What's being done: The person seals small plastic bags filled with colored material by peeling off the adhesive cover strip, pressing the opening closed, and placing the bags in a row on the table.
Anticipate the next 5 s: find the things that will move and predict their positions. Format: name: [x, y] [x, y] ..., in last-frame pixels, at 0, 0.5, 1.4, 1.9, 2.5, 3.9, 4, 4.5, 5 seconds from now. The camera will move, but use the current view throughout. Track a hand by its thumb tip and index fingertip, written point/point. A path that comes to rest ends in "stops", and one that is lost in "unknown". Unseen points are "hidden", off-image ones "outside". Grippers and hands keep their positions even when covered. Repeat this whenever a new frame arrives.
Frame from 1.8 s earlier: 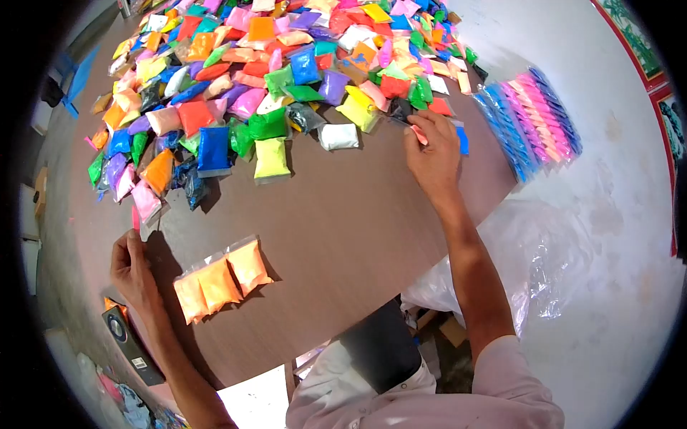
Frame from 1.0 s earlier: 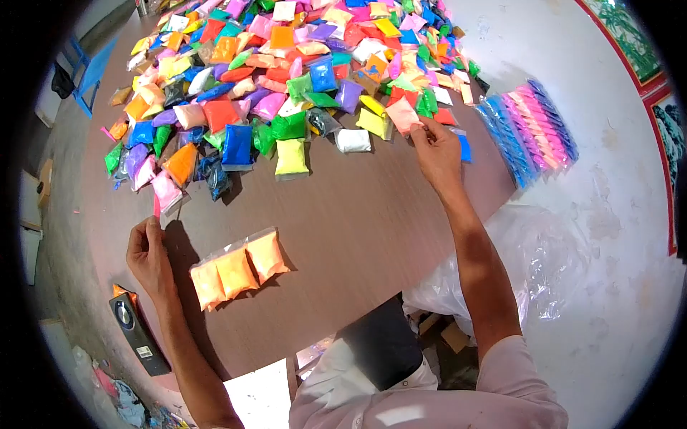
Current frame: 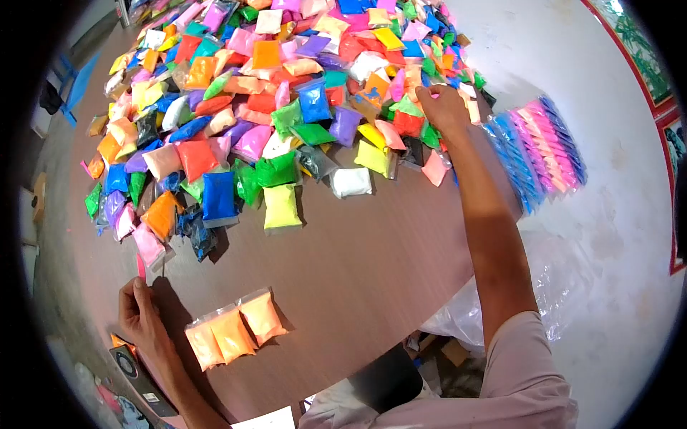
light orange filled plastic bag: hidden [448, 167] [403, 344] [398, 349] [402, 352] [396, 345] [405, 349] [401, 343] [407, 347]
thin pink plastic tool: [141, 267] [141, 263] [190, 364] [394, 356] [400, 363] [391, 344] hidden hidden hidden
left hand: [135, 279]/[143, 282] [135, 278]/[145, 281] [186, 377]/[197, 369] [385, 366]/[381, 365] [394, 369]/[391, 373] [382, 356]/[382, 358] [398, 362]/[399, 363] [404, 355]/[406, 356] [410, 355]/[412, 356]
right hand: [420, 87]/[433, 89] [457, 169]/[460, 170] [413, 349]/[405, 345] [413, 354]/[412, 335] [407, 362]/[406, 340] [396, 359]/[404, 339] [402, 359]/[415, 339] [398, 356]/[409, 341] [404, 355]/[418, 342]

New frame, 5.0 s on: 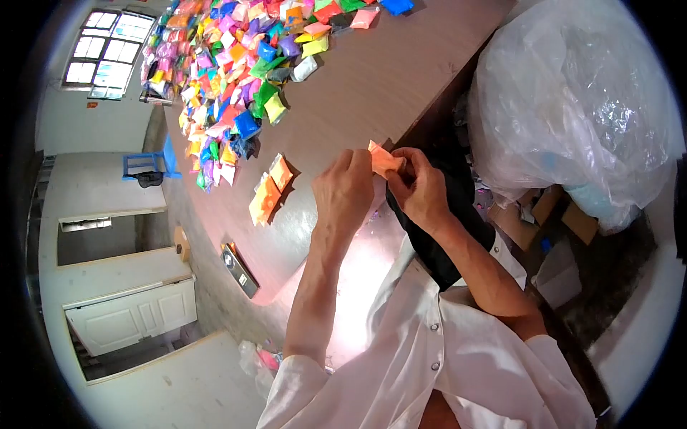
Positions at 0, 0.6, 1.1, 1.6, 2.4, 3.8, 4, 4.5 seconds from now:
thin pink plastic tool: hidden [375, 157] hidden hidden hidden hidden hidden [360, 153]
left hand: [367, 160]/[367, 159] [369, 166]/[369, 162] [367, 164]/[363, 173] [367, 162]/[364, 166] [365, 166]/[362, 169] [360, 181]/[363, 177] [357, 173]/[365, 166] [349, 165]/[353, 164]
right hand: [388, 171]/[396, 153] [381, 158]/[391, 156] stops

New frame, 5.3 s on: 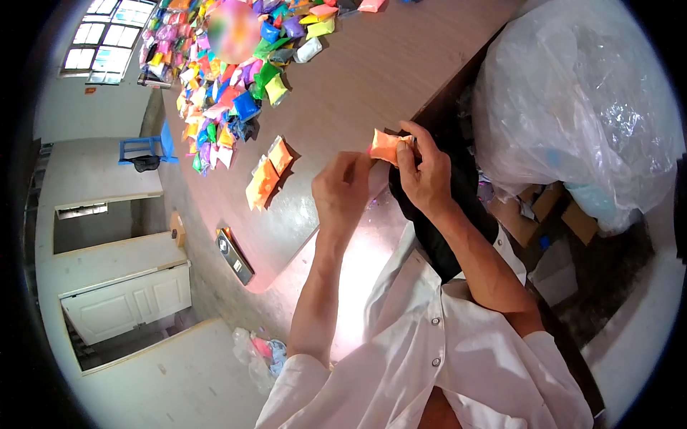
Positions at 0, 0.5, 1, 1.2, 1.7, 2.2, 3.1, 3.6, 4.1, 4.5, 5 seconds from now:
thin pink plastic tool: hidden hidden hidden hidden [370, 155] [375, 172] [362, 145] [366, 147] [384, 158] [372, 152] [381, 158]
left hand: [370, 158]/[365, 159] [370, 159]/[368, 162] [375, 170]/[373, 168] [369, 166]/[366, 166] [364, 164]/[362, 163] [372, 179]/[369, 179] [364, 154]/[362, 160] [364, 158]/[364, 161] [382, 168]/[382, 172] [369, 161]/[367, 164] [380, 165]/[376, 167]
right hand: [403, 143]/[401, 134] [402, 143]/[393, 133] [400, 144]/[391, 138] [397, 147]/[388, 141] [396, 146]/[387, 140] [397, 146]/[389, 139] [389, 146]/[388, 143] [389, 149]/[387, 144] [391, 148]/[389, 143] [391, 148]/[387, 147] [397, 144]/[394, 141]

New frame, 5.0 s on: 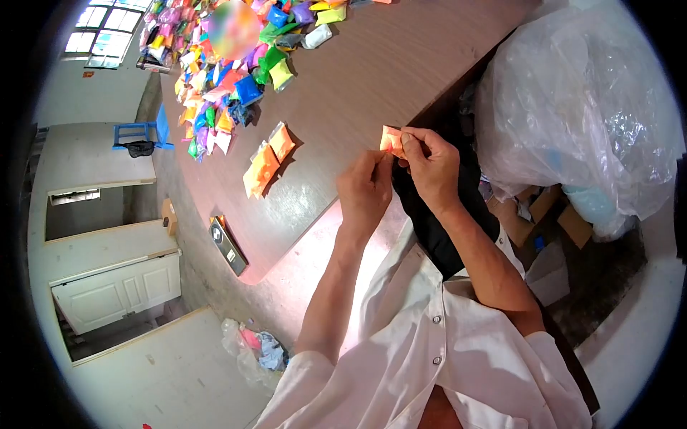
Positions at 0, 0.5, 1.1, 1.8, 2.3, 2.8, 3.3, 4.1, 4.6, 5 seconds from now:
light orange filled plastic bag: [393, 142] [391, 143] [389, 141] [391, 143] [390, 165] [377, 167] [393, 161] [399, 170] stops
thin pink plastic tool: [390, 148] [378, 143] [397, 147] [386, 148] [377, 149] [355, 164] [368, 167] [388, 171] stops
left hand: [388, 155]/[384, 157] [375, 151]/[372, 153] [397, 155]/[390, 159] [393, 157]/[389, 161] [373, 156]/[368, 157] [357, 171]/[359, 171] [393, 185]/[387, 184] [383, 175]/[380, 177] [380, 173]/[378, 175] [391, 185]/[389, 186]
right hand: [406, 135]/[403, 132] [405, 137]/[402, 137] [404, 137]/[401, 135] [405, 139]/[401, 137] [398, 148]/[393, 150] [402, 162]/[396, 146] [403, 170]/[393, 177] [399, 179]/[392, 180] [401, 181]/[395, 185] [405, 188]/[393, 180]

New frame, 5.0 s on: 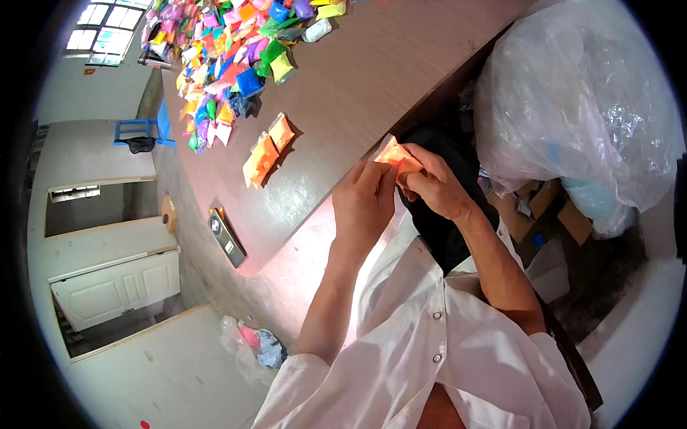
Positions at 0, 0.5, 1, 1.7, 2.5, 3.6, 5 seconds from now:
thin pink plastic tool: [386, 156] [389, 158] [391, 160] [381, 157] [370, 153] [397, 164] hidden
left hand: [389, 171]/[387, 172] [388, 165]/[384, 166] [386, 167]/[384, 168] [385, 170]/[381, 172] [368, 163]/[368, 165] [388, 173]/[387, 177] [383, 173]/[382, 178]
right hand: [403, 174]/[391, 166] [398, 175]/[389, 164] [395, 173]/[389, 154] [397, 176]/[388, 153] [403, 172]/[393, 156] [401, 164]/[399, 146] [400, 169]/[397, 148]

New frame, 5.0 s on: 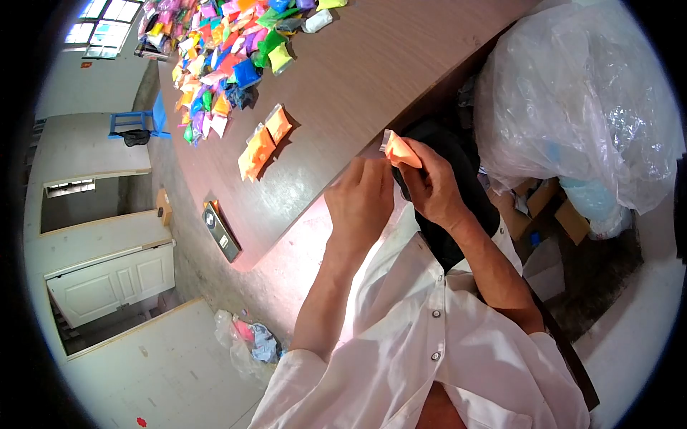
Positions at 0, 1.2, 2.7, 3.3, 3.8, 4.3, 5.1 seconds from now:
light orange filled plastic bag: [400, 150] [400, 151] [344, 97] [341, 100] [341, 105] [349, 103] [352, 99]
left hand: [383, 167]/[382, 173] [381, 166]/[380, 169] [248, 205]/[249, 210] stops
right hand: [401, 163]/[398, 142] [402, 162]/[399, 144] [352, 104]/[345, 79] [354, 136]/[341, 103] [349, 132]/[336, 92] [364, 134]/[350, 96] [375, 139]/[353, 103]

